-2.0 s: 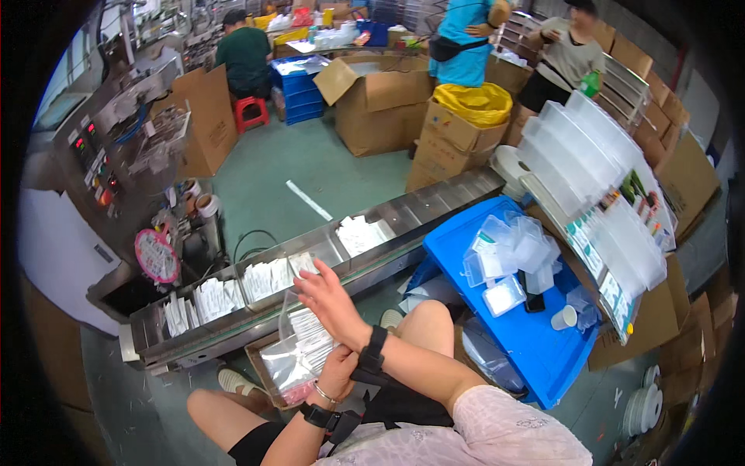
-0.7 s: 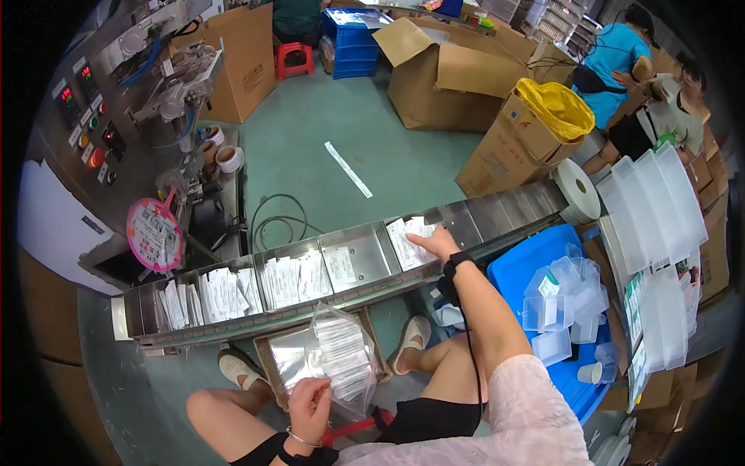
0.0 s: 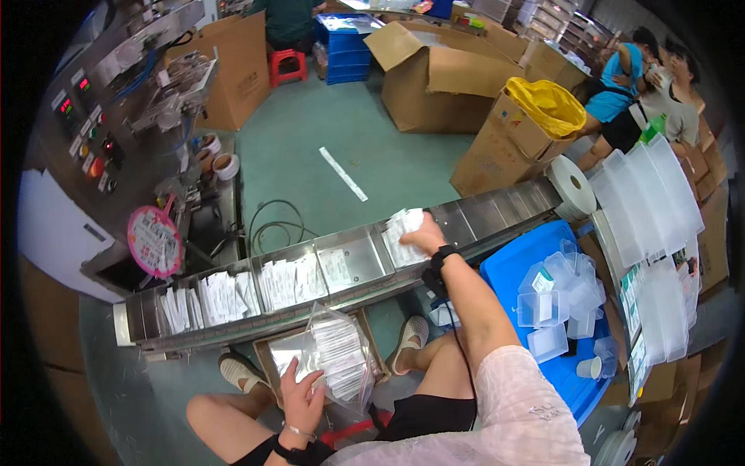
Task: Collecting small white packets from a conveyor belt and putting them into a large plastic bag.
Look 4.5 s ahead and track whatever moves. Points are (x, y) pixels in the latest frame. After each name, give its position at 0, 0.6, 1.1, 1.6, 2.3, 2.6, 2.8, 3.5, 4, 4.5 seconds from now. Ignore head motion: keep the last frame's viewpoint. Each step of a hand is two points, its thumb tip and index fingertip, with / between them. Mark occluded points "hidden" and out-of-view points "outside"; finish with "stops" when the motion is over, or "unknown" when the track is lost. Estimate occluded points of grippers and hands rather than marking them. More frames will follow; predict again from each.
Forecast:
large clear zip plastic bag: (341, 359) (338, 358) (336, 361) (340, 358) (330, 358) (333, 355) (338, 352) (338, 342) (338, 335) (327, 332)
bunch of small white packets: (404, 234) (364, 327) (325, 338) hidden hidden hidden hidden hidden hidden hidden
bunch of small white packets: hidden hidden hidden hidden (519, 203) (519, 203) (516, 200) (508, 191) (502, 185) (476, 207)
left hand: (323, 389)/(319, 375) (303, 360)/(305, 346) (292, 365)/(289, 345) (313, 363)/(285, 337) (344, 396)/(328, 341) (344, 393)/(331, 341) (344, 387)/(337, 334) (344, 366)/(328, 328) (346, 364)/(332, 328) (341, 374)/(335, 337)
right hand: (403, 240)/(418, 218) (367, 337)/(357, 292) (350, 386)/(313, 352) (390, 315)/(373, 322) (427, 210)/(433, 228) (443, 177)/(445, 195) (500, 145)/(496, 160) (502, 183)/(506, 200) (491, 193)/(493, 194) (464, 216)/(470, 221)

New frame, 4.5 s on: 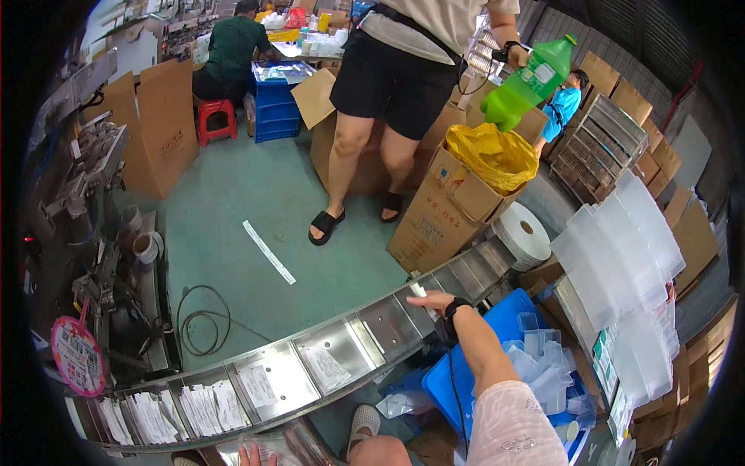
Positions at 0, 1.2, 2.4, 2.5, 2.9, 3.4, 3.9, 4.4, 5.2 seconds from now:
large clear zip plastic bag: (265, 451) outside outside outside outside outside outside outside (274, 465)
bunch of small white packets: (420, 294) (315, 346) (230, 390) (217, 429) outside hidden hidden hidden hidden
left hand: outside/(274, 457) outside outside/(262, 460) outside/(253, 455) outside/(234, 454) (238, 460)/(264, 451) (273, 448)/(267, 436) outside/(279, 440) outside/(263, 457)
right hand: (407, 299)/(416, 298) (316, 336)/(331, 339) (251, 383)/(248, 370) (257, 421)/(246, 404) outside/(270, 461) (299, 442)/(280, 444) outside/(317, 444) outside/(313, 449) outside/(279, 461)

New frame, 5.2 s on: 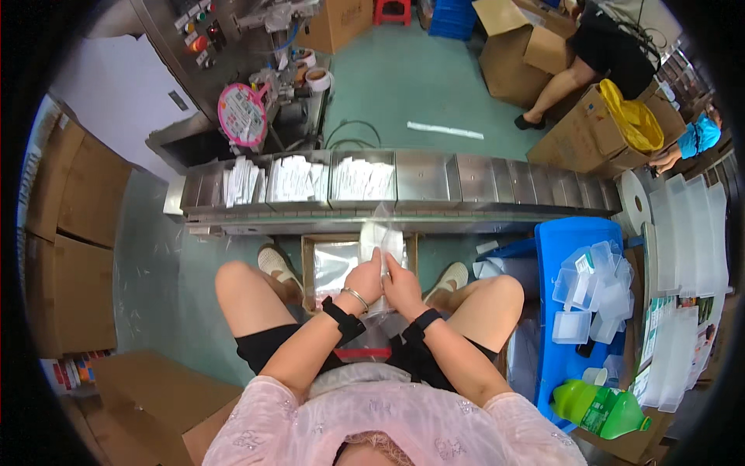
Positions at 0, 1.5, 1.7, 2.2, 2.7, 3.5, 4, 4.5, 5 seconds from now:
large clear zip plastic bag: (382, 256) (391, 445) (382, 438) (397, 441) (386, 424) (451, 453) (482, 462) stops
left hand: (379, 278)/(375, 247) (312, 436)/(293, 421) (319, 416)/(278, 400) (320, 425)/(285, 405) (302, 426)/(283, 402) (491, 443)/(494, 446) (511, 432)/(528, 436) (510, 439)/(522, 438) (511, 439)/(528, 439)
right hand: (386, 278)/(388, 255) (427, 465)/(439, 447) (478, 461)/(492, 453) (498, 444)/(516, 438) (466, 432)/(479, 419) (513, 412)/(522, 406) (517, 425)/(523, 414) (510, 420)/(514, 412) (514, 427)/(520, 416)

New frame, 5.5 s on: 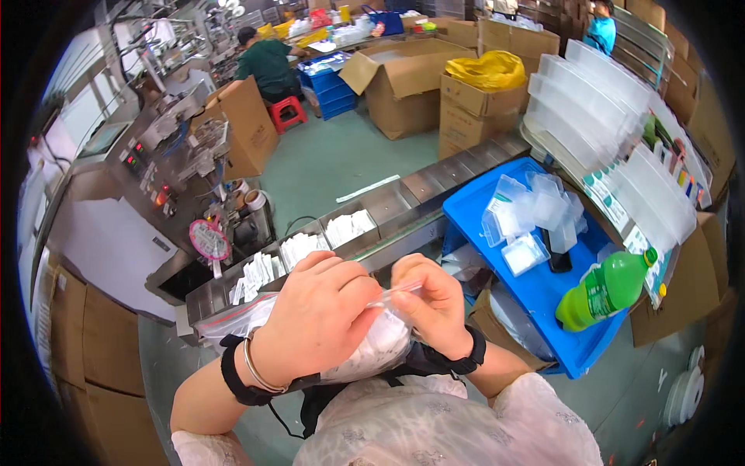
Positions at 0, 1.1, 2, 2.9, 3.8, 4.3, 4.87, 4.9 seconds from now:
large clear zip plastic bag: (363, 347) (339, 354) (328, 356) (310, 356) (322, 367) (328, 354) stops
left hand: (368, 304)/(369, 297) (344, 308)/(337, 301) (323, 321)/(315, 311) (285, 326)/(278, 321) (307, 340)/(300, 334) (292, 340)/(284, 338) (295, 348)/(286, 346) (293, 349)/(283, 347)
right hand: (392, 301)/(397, 292) (372, 303)/(374, 295) (346, 311)/(351, 305) (322, 319)/(326, 313) (322, 335)/(325, 326) (416, 317)/(416, 312) (445, 316)/(453, 311) (444, 317)/(453, 312)

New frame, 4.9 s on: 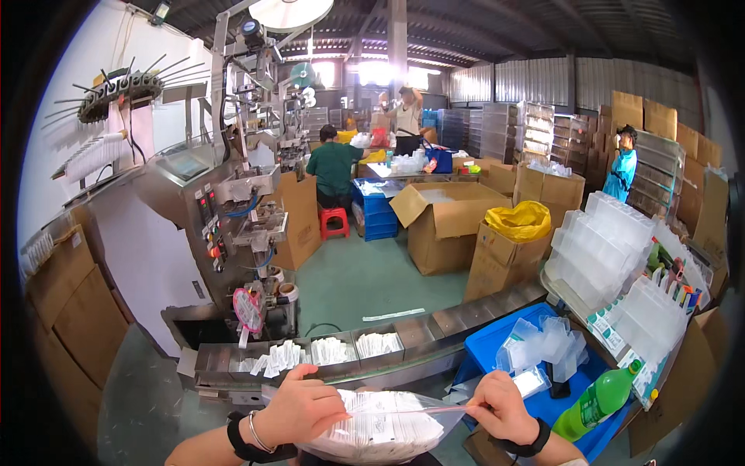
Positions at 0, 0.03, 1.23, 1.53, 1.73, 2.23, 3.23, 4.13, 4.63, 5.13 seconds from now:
large clear zip plastic bag: (378, 426) (376, 426) hidden hidden hidden (423, 407) (333, 427) (371, 386) stops
left hand: (344, 416)/(336, 413) (342, 417)/(334, 413) (428, 435)/(415, 423) (432, 432)/(418, 423) (430, 430)/(418, 424) (370, 421)/(366, 415) (258, 412)/(258, 408) (312, 389)/(333, 384) (322, 394)/(326, 386) (320, 383)/(332, 380)
right hand: (467, 410)/(474, 406) (467, 410)/(474, 407) (434, 381)/(419, 398) (433, 430)/(450, 421) (434, 429)/(449, 425) (440, 427)/(461, 424) (450, 432)/(464, 437) (418, 404)/(428, 379) (415, 403)/(424, 381) (409, 396)/(418, 371)

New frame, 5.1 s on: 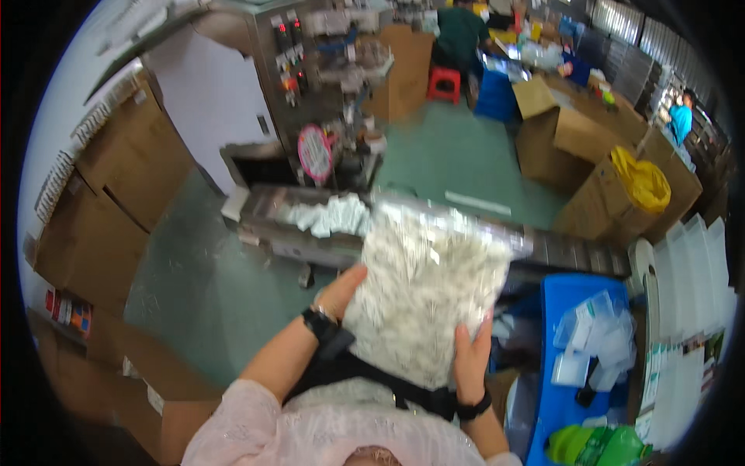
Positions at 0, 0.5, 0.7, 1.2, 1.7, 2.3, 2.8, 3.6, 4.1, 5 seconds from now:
large clear zip plastic bag: (425, 291) (422, 289) (421, 288) (412, 325) (411, 326) (424, 326) (426, 330) (421, 324) (312, 326) (126, 394)
left hand: (365, 265)/(383, 263) (358, 251)/(388, 255) (359, 253)/(383, 243) (350, 273)/(380, 278) (345, 280)/(383, 283) (370, 297)/(393, 304) (374, 300)/(392, 307) (380, 303)/(394, 313) (303, 333)/(318, 314) (133, 362)/(129, 359)
right hand: (460, 328)/(484, 300) (475, 303)/(486, 277) (492, 299)/(485, 278) (479, 307)/(452, 302) (467, 325)/(456, 303) (481, 323)/(467, 308) (483, 323)/(466, 312) (467, 353)/(468, 329) (398, 329)/(394, 303) (328, 325)/(334, 298)

